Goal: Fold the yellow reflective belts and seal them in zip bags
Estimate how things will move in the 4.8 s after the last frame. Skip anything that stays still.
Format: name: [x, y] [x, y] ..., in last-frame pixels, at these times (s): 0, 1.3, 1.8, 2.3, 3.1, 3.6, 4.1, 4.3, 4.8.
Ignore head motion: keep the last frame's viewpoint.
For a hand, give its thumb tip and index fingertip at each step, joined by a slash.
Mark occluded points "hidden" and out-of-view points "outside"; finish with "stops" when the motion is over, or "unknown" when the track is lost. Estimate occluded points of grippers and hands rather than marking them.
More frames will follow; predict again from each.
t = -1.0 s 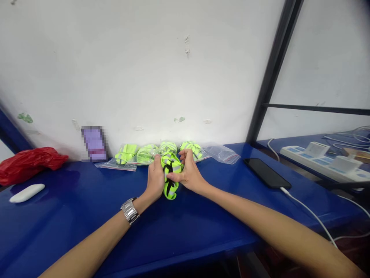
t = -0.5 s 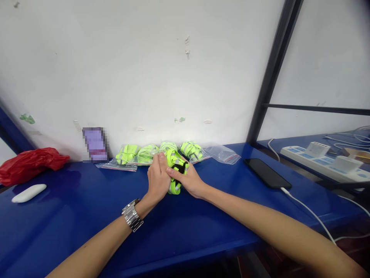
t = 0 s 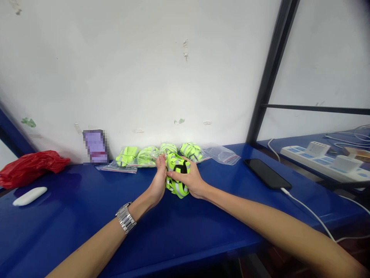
yellow reflective belt with black buckle: [178, 175] [182, 174] [184, 178] [186, 181] [188, 162] [185, 175] [185, 179] [184, 180] [188, 164]
clear plastic zip bag: [223, 155] [223, 155] [230, 150] [241, 141] [129, 216] stops
right hand: [168, 177]/[172, 162] [175, 168]/[178, 159] unknown

